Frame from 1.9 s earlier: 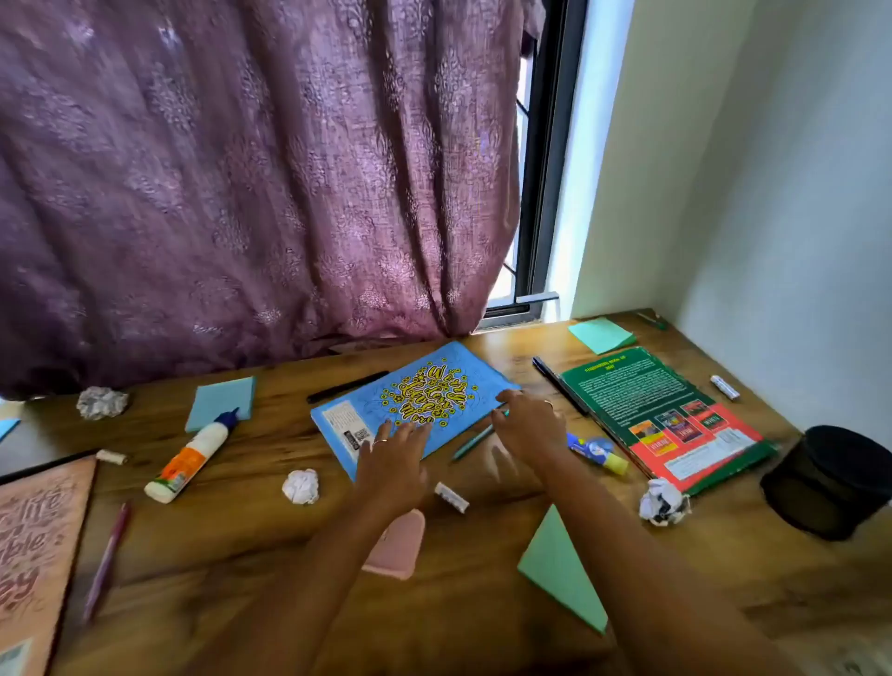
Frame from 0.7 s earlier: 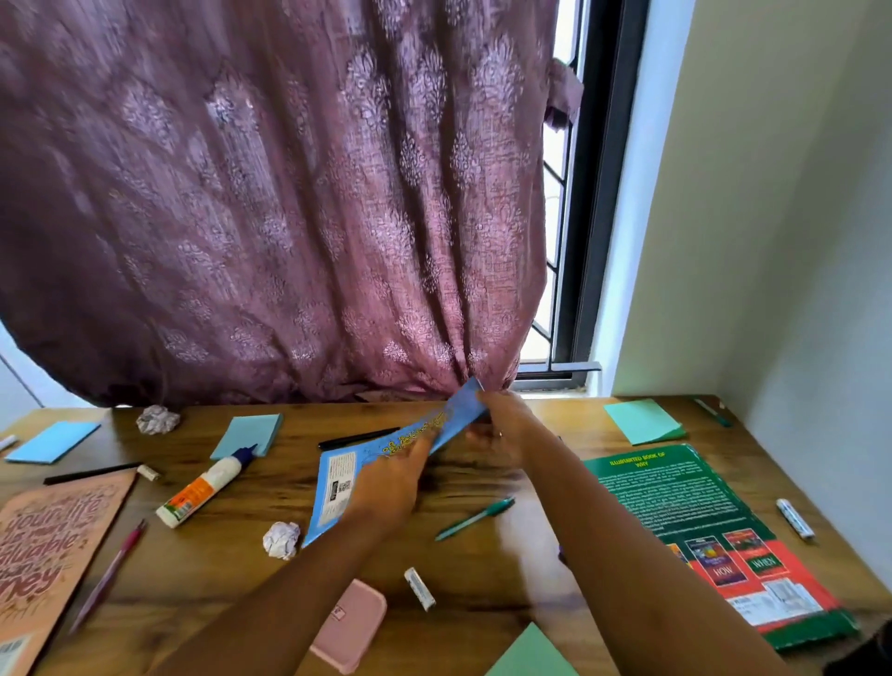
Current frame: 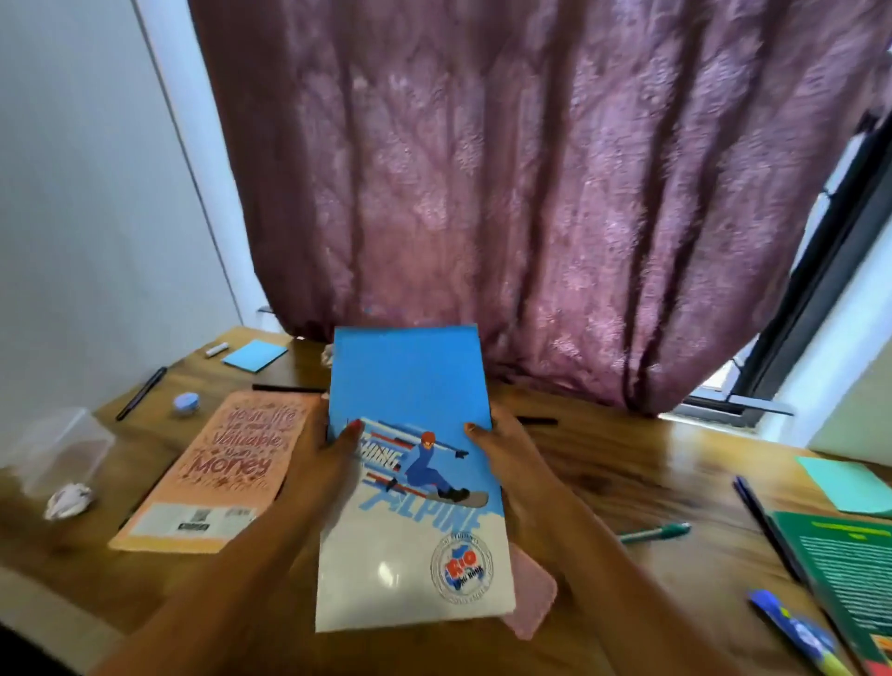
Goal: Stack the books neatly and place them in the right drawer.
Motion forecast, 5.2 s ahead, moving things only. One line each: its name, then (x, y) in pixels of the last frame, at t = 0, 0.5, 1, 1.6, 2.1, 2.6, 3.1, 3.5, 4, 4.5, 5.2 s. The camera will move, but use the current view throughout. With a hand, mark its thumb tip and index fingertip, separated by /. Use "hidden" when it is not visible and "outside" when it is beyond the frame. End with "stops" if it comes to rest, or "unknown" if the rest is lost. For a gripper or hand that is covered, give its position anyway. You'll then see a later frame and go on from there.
blue skiing notebook: (413, 471) (255, 562) (234, 546) (231, 570) (230, 568) outside outside outside outside hidden hidden
orange-backed notebook with car cover: (230, 463) (230, 463) (230, 463) (230, 463) (230, 463) (230, 463) (242, 456) (245, 391) (343, 450) (418, 575) (422, 574)
left hand: (361, 416)/(357, 394) (313, 539)/(295, 481) (312, 547)/(315, 483) (332, 574)/(335, 507) (354, 548)/(357, 490) (205, 505)/(185, 462) (204, 543)/(203, 478) (109, 418)/(115, 378) (213, 494)/(217, 456) (254, 675)/(294, 594) outside/(295, 583)
right hand: (464, 427)/(459, 407) (384, 534)/(405, 510) (404, 536)/(431, 514) (432, 563)/(445, 539) (446, 556)/(465, 531) (218, 533)/(242, 515) (227, 495)/(245, 491) (194, 395)/(221, 401) (341, 474)/(346, 454) (440, 612)/(426, 566) (441, 572)/(463, 548)

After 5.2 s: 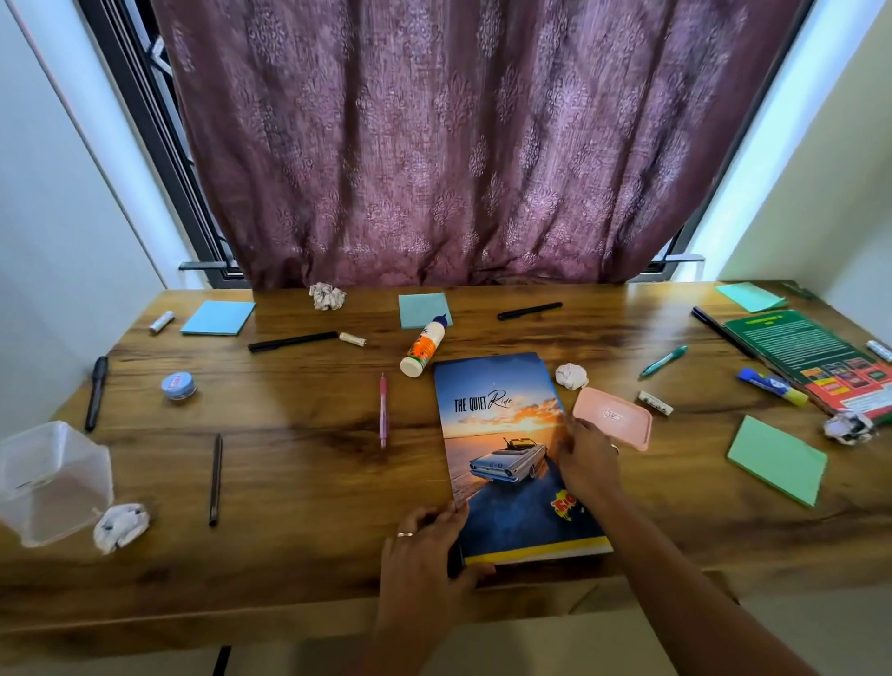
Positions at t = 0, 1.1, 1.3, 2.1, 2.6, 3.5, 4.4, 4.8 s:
orange-backed notebook with car cover: (511, 453) (513, 452) (515, 452) (511, 378) stops
green and red Book of Why: (815, 362) (815, 362) (815, 362) (815, 362) (815, 362) (824, 357) (824, 276) (750, 341)
left hand: (494, 554)/(466, 481) (487, 558)/(469, 496) (491, 560)/(469, 496) (778, 403)/(756, 379) (839, 379)/(807, 378) (801, 384)/(789, 373) (864, 278)/(848, 320) (696, 336)/(703, 328)
right hand: (560, 432)/(560, 412) (571, 460)/(572, 427) (575, 460)/(571, 432) (831, 372)/(826, 367) (834, 371)/(862, 378) (842, 353)/(885, 357) (861, 319)/(842, 301) (786, 340)/(774, 319)

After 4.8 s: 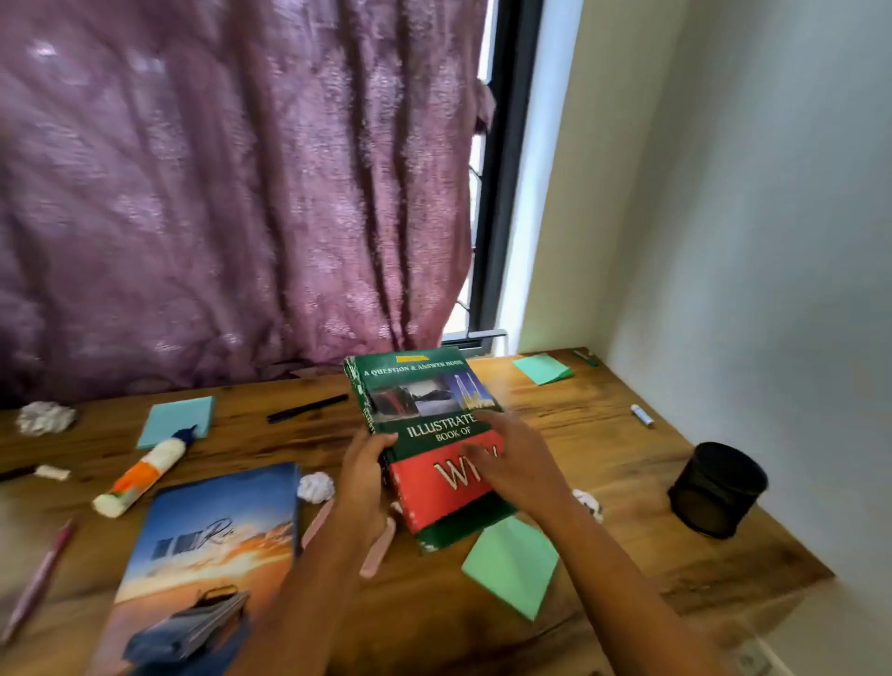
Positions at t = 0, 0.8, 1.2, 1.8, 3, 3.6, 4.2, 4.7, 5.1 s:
green and red Book of Why: (435, 443) (187, 636) (197, 631) (209, 612) (196, 622) stops
wooden desk drawer: (574, 672) (574, 672) (574, 672) (574, 672) (574, 672) (574, 672) (574, 672) (592, 668) outside
left hand: (395, 440)/(399, 431) outside outside/(60, 672) outside/(53, 671) outside outside outside/(458, 639) outside/(475, 626) outside/(472, 628)
right hand: (461, 441)/(460, 416) (265, 602)/(275, 586) (288, 592)/(291, 596) (299, 580)/(312, 594) outside/(265, 606) outside outside outside outside

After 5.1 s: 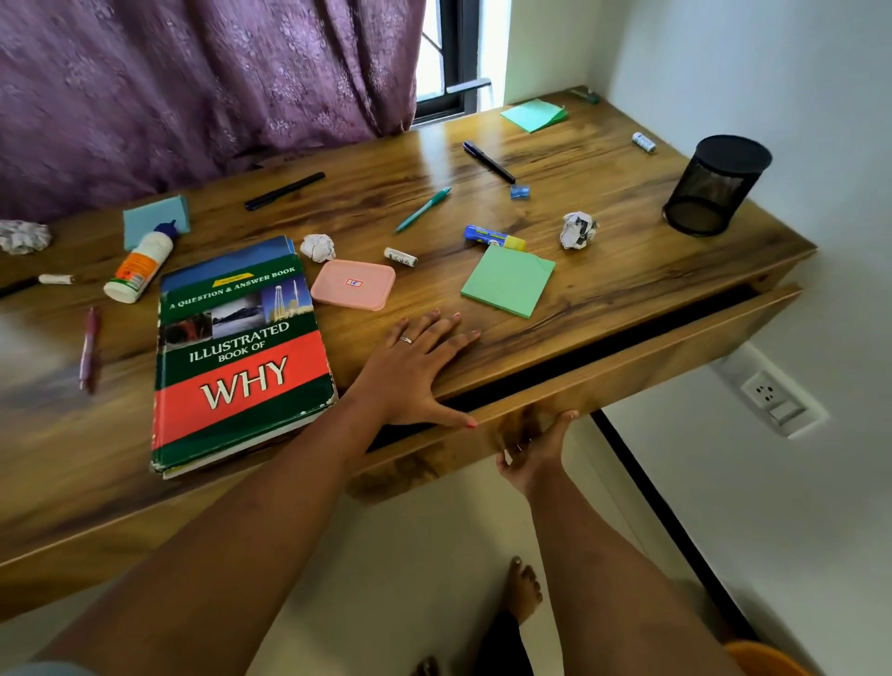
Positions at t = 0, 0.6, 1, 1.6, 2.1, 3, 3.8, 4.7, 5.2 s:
orange-backed notebook with car cover: (226, 261) (226, 261) (226, 261) (226, 261) (226, 261) (226, 261) (220, 256) (183, 149) (206, 155)
green and red Book of Why: (240, 353) (240, 353) (240, 353) (240, 353) (240, 353) (242, 353) (245, 351) (185, 304) (195, 309)
wooden desk drawer: (592, 386) (588, 415) (595, 430) (615, 477) (614, 469) (617, 427) stops
left hand: (474, 418)/(476, 325) (498, 481)/(496, 438) (505, 539)/(517, 505) outside/(577, 659) outside (190, 393)/(191, 385) (183, 336)/(186, 352) (7, 252)/outside (36, 290)/(0, 253)
right hand: (571, 406)/(522, 417) (522, 433)/(534, 419) (539, 500)/(549, 502) (617, 659)/(624, 639) outside/(632, 658) (276, 364)/(301, 361) (266, 368)/(301, 345) (222, 284)/(231, 256) (220, 296)/(240, 250)

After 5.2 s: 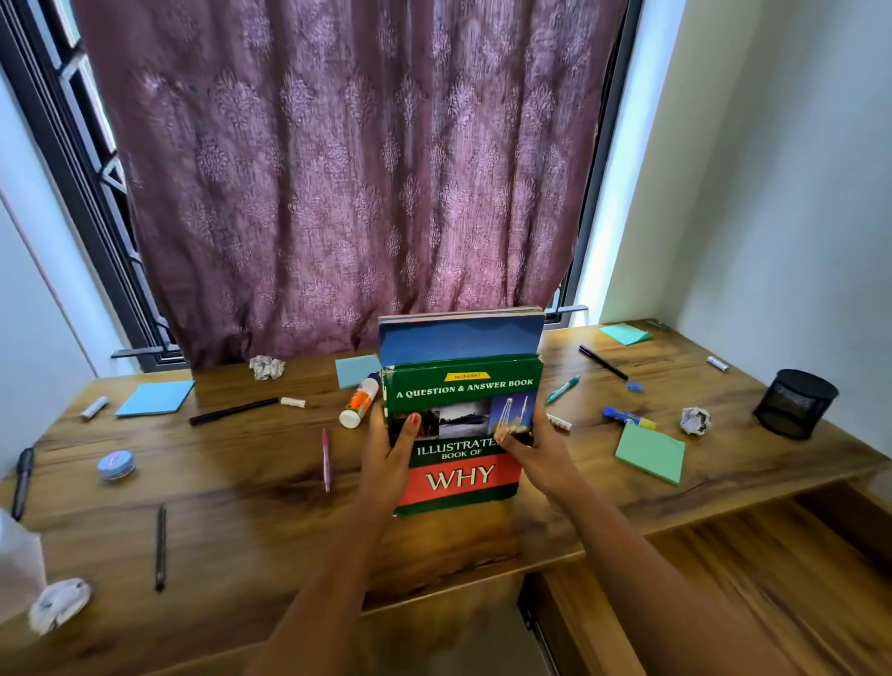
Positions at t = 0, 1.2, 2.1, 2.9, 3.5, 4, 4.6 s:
orange-backed notebook with car cover: (461, 340) (819, 487) (748, 532) (767, 521) (780, 521) stops
green and red Book of Why: (460, 439) (844, 651) (826, 630) (846, 626) (846, 622) (837, 607) (837, 607)
left hand: (416, 412)/(401, 386) (798, 562)/(740, 551) (776, 608)/(755, 596) (825, 637)/(791, 609) (861, 657)/(844, 654) outside/(882, 660) (715, 672)/(718, 657)
right hand: (495, 432)/(509, 403) outside outside outside outside outside/(887, 628) (762, 644)/(726, 612)

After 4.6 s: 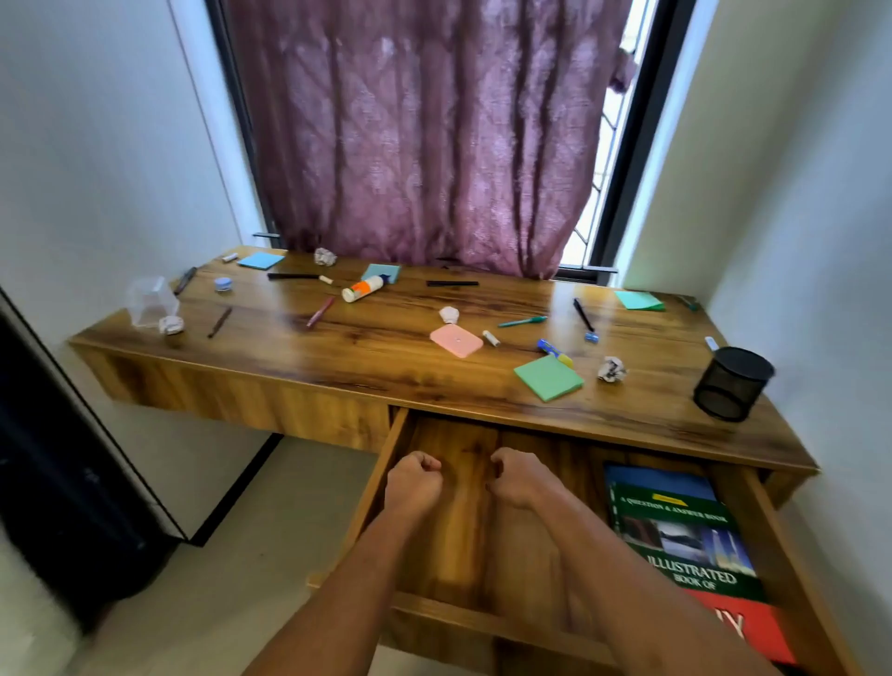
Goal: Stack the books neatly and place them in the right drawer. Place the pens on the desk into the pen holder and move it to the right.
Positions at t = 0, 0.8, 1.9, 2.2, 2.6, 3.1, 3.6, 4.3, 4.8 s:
black mesh pen holder: (732, 383) (732, 383) (732, 383) (732, 383) (728, 385) (658, 300) (470, 274) (428, 295) (448, 301)
left hand: (433, 472)/(443, 468) (156, 373)/(167, 373) (503, 321)/(511, 320) (623, 348)/(633, 346) (670, 333)/(681, 333) (610, 316)/(611, 305) (464, 283)/(462, 264) (426, 302)/(412, 278) (438, 303)/(432, 284)
right hand: (487, 482)/(486, 465) (193, 379)/(210, 365) (516, 324)/(531, 321) (666, 352)/(690, 346) (706, 348)/(770, 347) (661, 273)/(687, 296) (482, 280)/(468, 288) (501, 311)/(506, 314) (505, 320)/(515, 323)

